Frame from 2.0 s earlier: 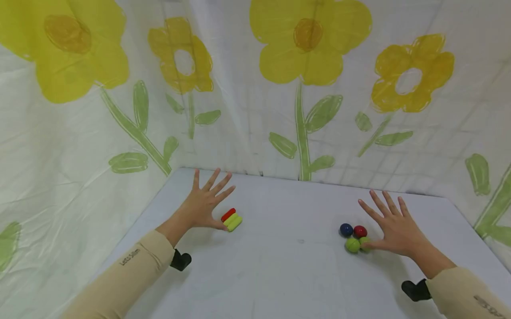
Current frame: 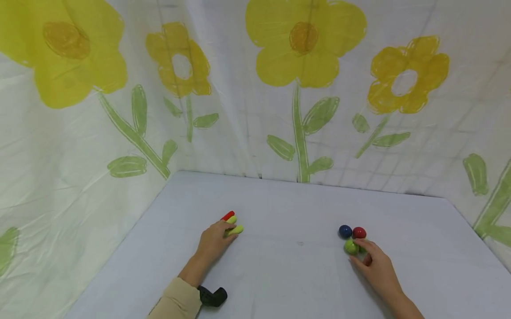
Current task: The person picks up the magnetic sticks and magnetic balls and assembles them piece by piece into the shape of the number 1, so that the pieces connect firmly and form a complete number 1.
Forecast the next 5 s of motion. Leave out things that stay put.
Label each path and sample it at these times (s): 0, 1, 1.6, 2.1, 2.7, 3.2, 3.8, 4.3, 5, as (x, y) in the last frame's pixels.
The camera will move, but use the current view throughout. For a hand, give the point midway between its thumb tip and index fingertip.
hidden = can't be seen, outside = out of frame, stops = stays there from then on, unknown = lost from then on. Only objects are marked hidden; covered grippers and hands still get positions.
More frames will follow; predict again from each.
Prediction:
yellow-green magnetic stick: (235, 231) (248, 230) (264, 232) (284, 235) (300, 239) stops
green magnetic ball: (350, 247) (352, 246) (351, 247) (351, 247) (350, 248) (349, 248) (339, 244) (320, 233) (304, 220)
left hand: (233, 232) (246, 232) (260, 232) (280, 234) (296, 239) stops
right hand: (349, 249) (351, 249) (350, 249) (349, 250) (348, 250) (347, 250) (336, 245) (316, 235) (302, 221)

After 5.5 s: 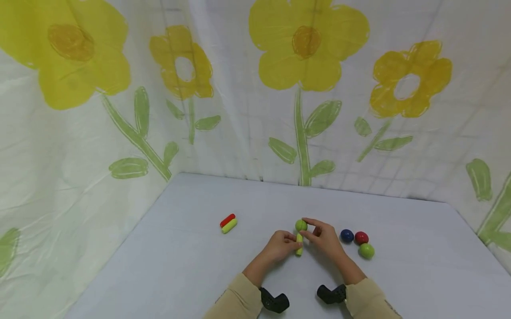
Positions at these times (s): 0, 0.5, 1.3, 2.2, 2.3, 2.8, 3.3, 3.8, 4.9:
right hand: (299, 226) (297, 228) (299, 227) (333, 234) (337, 235) (364, 240) (371, 245) (370, 249) (366, 251)

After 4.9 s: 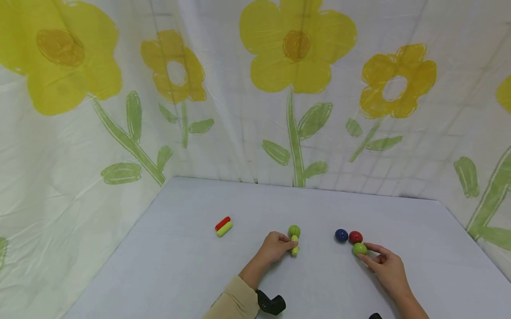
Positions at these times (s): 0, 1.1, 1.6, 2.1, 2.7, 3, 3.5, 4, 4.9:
green magnetic ball: (359, 250) (344, 257) (328, 258) (313, 259) (303, 261) (297, 261) stops
left hand: (291, 246) (291, 246) (291, 246) (291, 246) (291, 246) (291, 246) (292, 246) (292, 246) (275, 234)
right hand: (360, 250) (343, 257) (328, 259) (312, 260) (302, 261) (296, 262) stops

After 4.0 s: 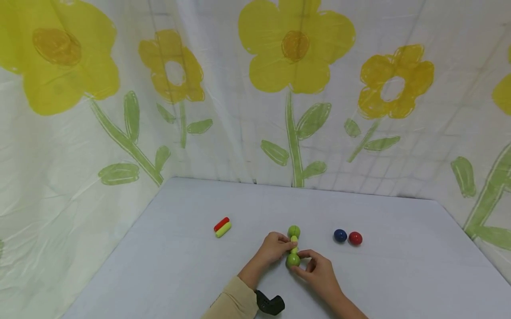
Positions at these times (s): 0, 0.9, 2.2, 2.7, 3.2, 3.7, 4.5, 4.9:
yellow-green magnetic stick: (224, 229) (224, 229) (224, 229) (224, 229) (226, 232) (227, 232) (235, 231) (239, 232)
left hand: (291, 246) (274, 234) (221, 226) (222, 230) (224, 234) (225, 234) (233, 233) (238, 234)

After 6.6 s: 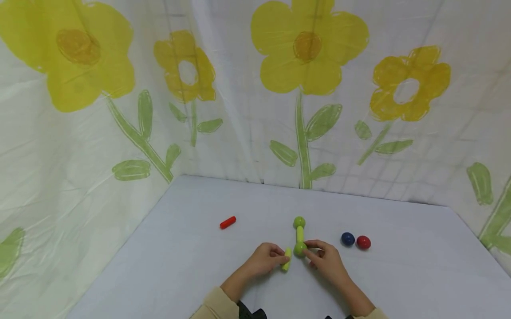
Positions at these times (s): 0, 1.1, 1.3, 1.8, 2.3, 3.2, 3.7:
yellow-green magnetic stick: (287, 260) (293, 263) (293, 262) (295, 264) (296, 266) (301, 268) (300, 268)
left hand: (284, 259) (290, 263) (290, 262) (293, 265) (294, 266) stops

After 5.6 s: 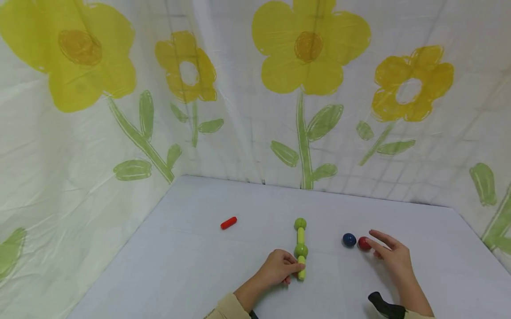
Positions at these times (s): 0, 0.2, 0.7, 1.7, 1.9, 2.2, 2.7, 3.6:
red magnetic ball: (365, 244) (365, 244) (365, 243) (366, 246) (366, 247) (365, 251) (352, 260) (319, 272)
right hand: (363, 235) (364, 238) (364, 242) (364, 246) (365, 246) (364, 250) (350, 261) (317, 272)

